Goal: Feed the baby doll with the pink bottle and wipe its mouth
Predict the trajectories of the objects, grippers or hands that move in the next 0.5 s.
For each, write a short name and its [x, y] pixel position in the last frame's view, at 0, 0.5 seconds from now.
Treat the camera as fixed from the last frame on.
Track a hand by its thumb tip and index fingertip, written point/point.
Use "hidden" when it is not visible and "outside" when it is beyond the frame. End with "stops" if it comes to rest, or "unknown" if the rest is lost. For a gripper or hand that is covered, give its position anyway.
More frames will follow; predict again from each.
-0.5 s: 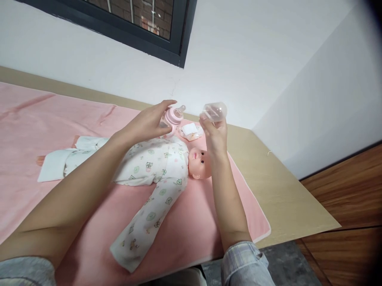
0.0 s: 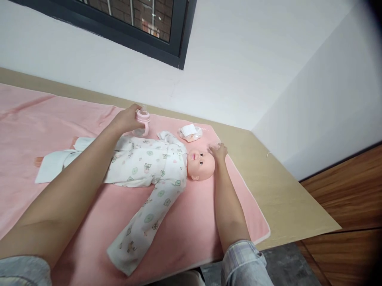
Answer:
left hand: [146, 127]/[142, 111] [149, 132]/[133, 117]

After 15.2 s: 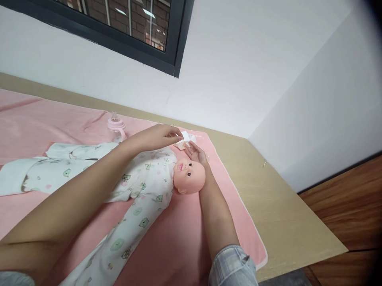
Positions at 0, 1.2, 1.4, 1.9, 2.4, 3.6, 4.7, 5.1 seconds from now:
white tissue: [184, 136] [170, 136] [168, 137] [174, 139] [172, 140] [173, 166] [175, 160] [177, 159]
left hand: [182, 139]/[182, 142] [173, 142]/[172, 133] [173, 146]/[163, 147] [173, 148]/[179, 120] [175, 144]/[174, 142] [176, 167]/[179, 167] [177, 160]/[181, 161] [180, 160]/[182, 159]
right hand: [192, 145]/[191, 142] [183, 135]/[174, 136] [181, 136]/[171, 138] [184, 133]/[178, 136] [181, 150]/[173, 149] [183, 155]/[181, 154] stops

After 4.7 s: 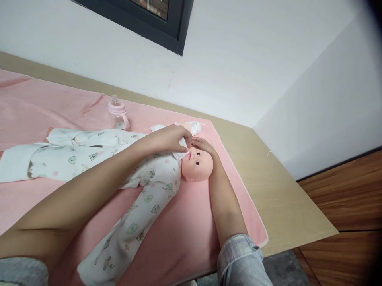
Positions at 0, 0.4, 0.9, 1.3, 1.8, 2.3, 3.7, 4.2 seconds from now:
white tissue: [181, 148] [184, 147] [186, 152] [186, 150] [179, 140] [180, 155] [183, 148] [186, 150]
left hand: [184, 149]/[189, 150] [188, 148]/[190, 148] [191, 153]/[193, 153] [191, 150]/[192, 150] [185, 138]/[187, 136] [186, 154]/[187, 156] [188, 148]/[189, 147] [191, 150]/[192, 149]

